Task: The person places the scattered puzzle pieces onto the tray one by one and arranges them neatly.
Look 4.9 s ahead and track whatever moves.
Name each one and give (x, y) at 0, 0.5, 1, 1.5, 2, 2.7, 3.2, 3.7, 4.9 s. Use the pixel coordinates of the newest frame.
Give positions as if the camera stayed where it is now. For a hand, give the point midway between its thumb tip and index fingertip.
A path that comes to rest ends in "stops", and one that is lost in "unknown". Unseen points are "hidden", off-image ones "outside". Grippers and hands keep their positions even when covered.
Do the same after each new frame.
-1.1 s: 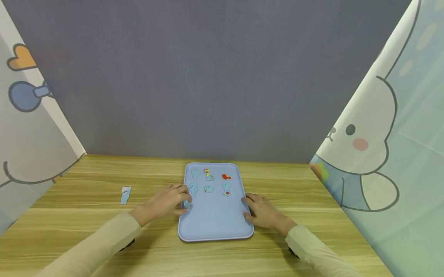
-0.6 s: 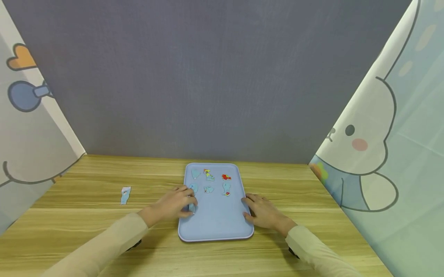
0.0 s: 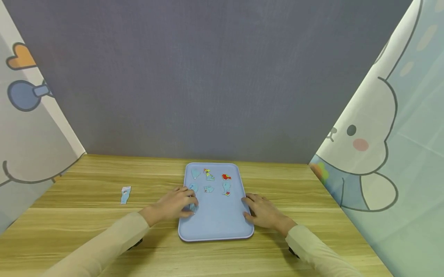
left hand: (192, 215) (189, 212) (175, 204) (155, 201) (137, 198) (125, 198) (122, 200) stops

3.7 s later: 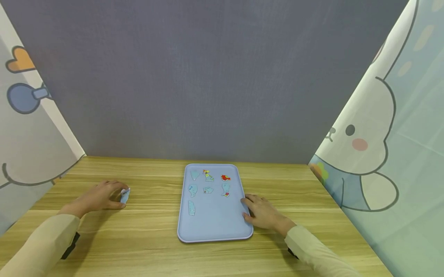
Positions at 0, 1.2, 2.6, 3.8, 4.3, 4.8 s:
light blue puzzle piece with pinkish-white tip: (125, 196) (126, 197) (145, 196) (180, 205) (193, 205) (203, 208)
left hand: (120, 202) (120, 202) (141, 202) (177, 211) (190, 212) (201, 214)

